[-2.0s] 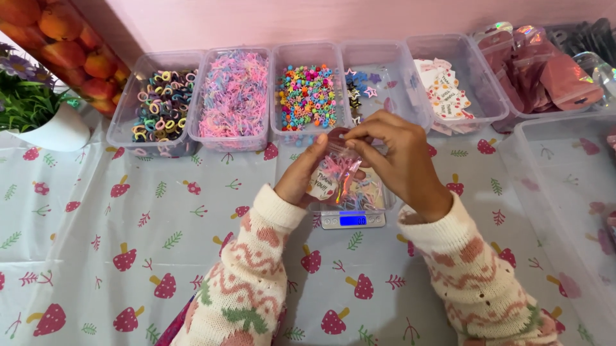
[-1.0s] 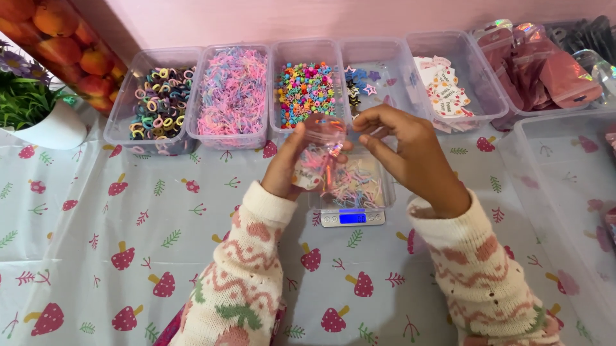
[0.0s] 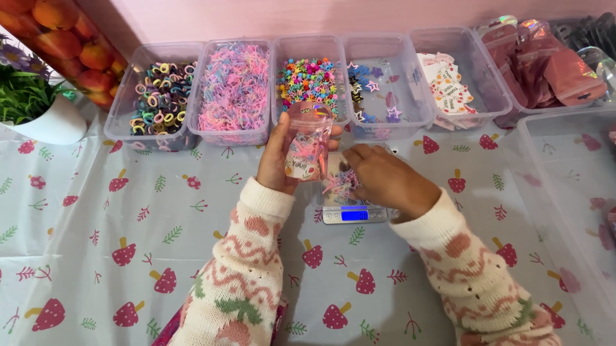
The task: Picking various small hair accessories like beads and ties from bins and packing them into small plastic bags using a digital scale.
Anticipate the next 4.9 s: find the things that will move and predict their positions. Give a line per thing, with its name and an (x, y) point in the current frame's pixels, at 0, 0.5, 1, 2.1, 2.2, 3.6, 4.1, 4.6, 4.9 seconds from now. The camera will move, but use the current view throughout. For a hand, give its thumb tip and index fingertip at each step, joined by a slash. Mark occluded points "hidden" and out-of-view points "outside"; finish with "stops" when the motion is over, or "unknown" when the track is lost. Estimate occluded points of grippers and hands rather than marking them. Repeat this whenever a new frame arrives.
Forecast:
pink holographic zip pouch: (308, 143) (308, 143) (309, 143) (334, 172) (334, 171) (334, 156) (330, 156) (328, 158) (304, 141)
left hand: (281, 111)/(325, 115) (282, 110)/(326, 114) (284, 111)/(328, 114) (338, 134)/(359, 141) (340, 134)/(355, 139) (325, 124)/(353, 135) (321, 116)/(354, 125) (325, 124)/(354, 129) (277, 112)/(320, 111)
right hand: (354, 198)/(347, 157) (366, 201)/(348, 169) (345, 191)/(332, 184) (356, 141)/(338, 139) (357, 146)/(341, 138) (377, 133)/(356, 107) (373, 137)/(348, 114) (355, 145)/(335, 116) (340, 212)/(325, 210)

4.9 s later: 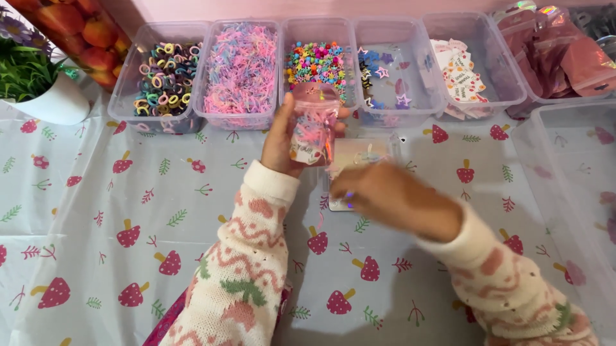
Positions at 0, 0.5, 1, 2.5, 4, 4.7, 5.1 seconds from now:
pink holographic zip pouch: (313, 125) (313, 126) (314, 126) (315, 127) (343, 148) (342, 154) (345, 157)
bunch of pastel rubber bands: (369, 156) (369, 156) (369, 156) (366, 169) (388, 105) hidden hidden
left hand: (286, 94)/(330, 95) (285, 94)/(328, 95) (284, 95)/(329, 96) (288, 96)/(331, 100) (341, 112)/(364, 129) (354, 114)/(370, 126) (352, 122)/(371, 125)
right hand: (348, 199)/(332, 196) (318, 228)/(317, 230) (382, 171)/(371, 160) (382, 187)/(359, 155) (375, 119)/(366, 117) (361, 142)/(349, 134) (362, 141)/(349, 122)

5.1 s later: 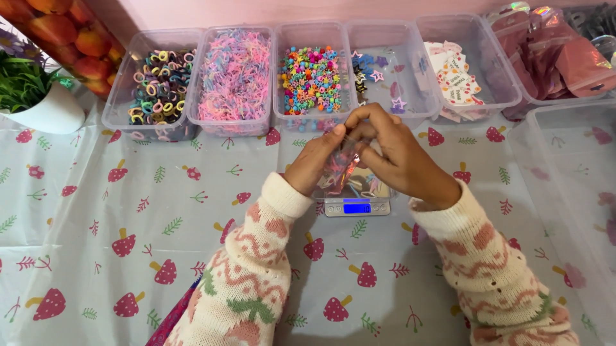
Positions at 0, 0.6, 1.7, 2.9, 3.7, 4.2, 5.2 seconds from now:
pink holographic zip pouch: (339, 163) (341, 158) (339, 169) (318, 139) stops
bunch of pastel rubber bands: hidden hidden hidden (357, 182) (342, 180) (361, 180) (358, 182)
left hand: (345, 129)/(366, 131) (347, 121)/(368, 133) (354, 120)/(373, 143) (296, 106)/(340, 112) stops
right hand: (356, 148)/(342, 130) (363, 141)/(351, 107) (347, 165)/(333, 113) (371, 187)/(360, 166) (333, 184)/(335, 170) (371, 179)/(356, 162) (355, 175)/(356, 173)

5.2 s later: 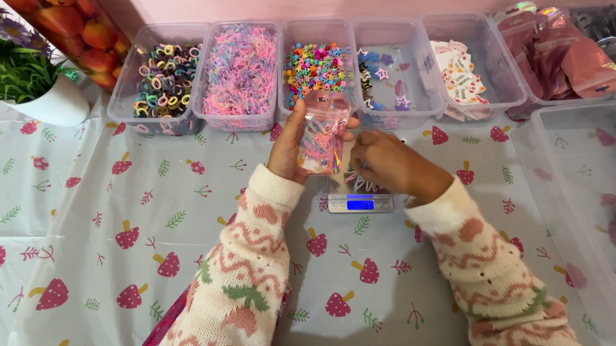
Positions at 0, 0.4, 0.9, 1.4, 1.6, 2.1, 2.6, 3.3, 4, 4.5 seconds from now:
pink holographic zip pouch: (322, 134) (323, 134) (322, 133) (320, 133) (320, 133) (320, 133) (321, 133) (347, 155) (345, 154) (346, 147)
bunch of pastel rubber bands: (361, 179) (358, 171) (355, 177) (349, 176) (347, 176) (347, 178) (341, 172) (358, 123) hidden hidden
left hand: (298, 100)/(343, 107) (299, 100)/(344, 107) (298, 98)/(344, 107) (297, 96)/(343, 104) (296, 96)/(342, 103) (294, 95)/(341, 104) (299, 99)/(342, 105) (358, 121)/(377, 130) (346, 120)/(368, 123) (347, 116)/(378, 125)
right hand: (358, 172)/(359, 170) (359, 184)/(352, 158) (367, 176)/(357, 168) (355, 190)/(343, 161) (348, 190)/(339, 167) (353, 183)/(334, 172) (349, 170)/(347, 167) (375, 128)/(360, 128) (365, 141)/(351, 117) (390, 126)/(370, 101)

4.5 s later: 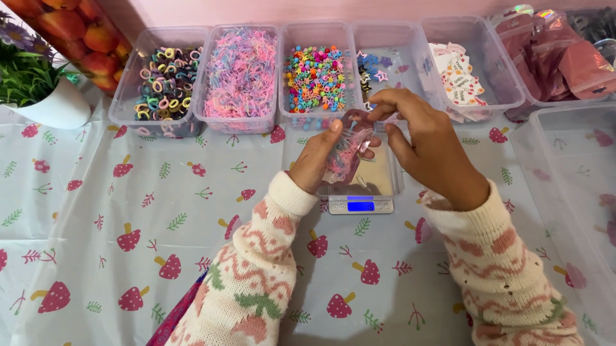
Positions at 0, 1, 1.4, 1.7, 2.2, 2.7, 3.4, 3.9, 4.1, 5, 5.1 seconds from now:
pink holographic zip pouch: (347, 149) (348, 147) (348, 156) (346, 168) (345, 154) (317, 131) (320, 133) (346, 147) (354, 162) (361, 155) (363, 156)
left hand: (348, 119)/(378, 127) (343, 118)/(370, 126) (353, 124)/(377, 138) (353, 125)/(375, 143) (344, 123)/(367, 139) (289, 101)/(333, 101) (294, 100)/(341, 103) (331, 114)/(371, 125) (362, 125)/(387, 141) (370, 141)/(374, 138) (372, 141)/(374, 148)
right hand: (390, 128)/(371, 103) (387, 119)/(396, 84) (368, 137)/(355, 105) (353, 157)/(332, 124) (358, 144)/(357, 96) (364, 182)/(349, 133) (365, 168)/(349, 143) (385, 121)/(404, 105) (369, 135)/(383, 114) (375, 141)/(367, 99) (378, 144)/(371, 95)

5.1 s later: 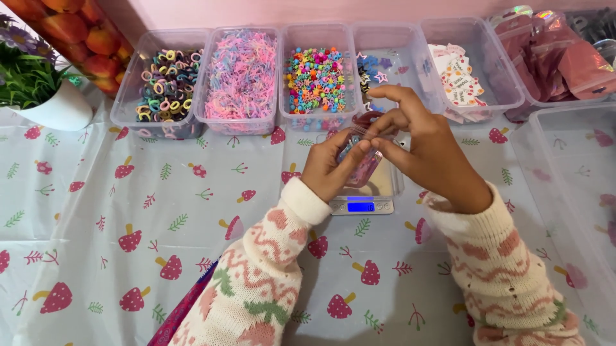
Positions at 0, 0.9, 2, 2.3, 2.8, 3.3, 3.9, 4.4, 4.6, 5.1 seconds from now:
pink holographic zip pouch: (362, 156) (361, 154) (356, 143) (355, 149) (353, 153) (356, 153) (421, 158) outside outside outside
left hand: (371, 141)/(373, 147) (367, 143)/(371, 144) (345, 125)/(357, 114) (347, 129)/(356, 124) (346, 124)/(351, 136) (343, 126)/(355, 129) (283, 107)/(314, 109) (275, 119)/(297, 116) (273, 120)/(300, 119) (278, 124)/(302, 121)
right hand: (377, 143)/(370, 95) (371, 138)/(366, 92) (371, 122)/(378, 88) (363, 128)/(371, 90) (361, 134)/(366, 92) (366, 126)/(371, 86) (443, 131)/(443, 105) outside outside outside

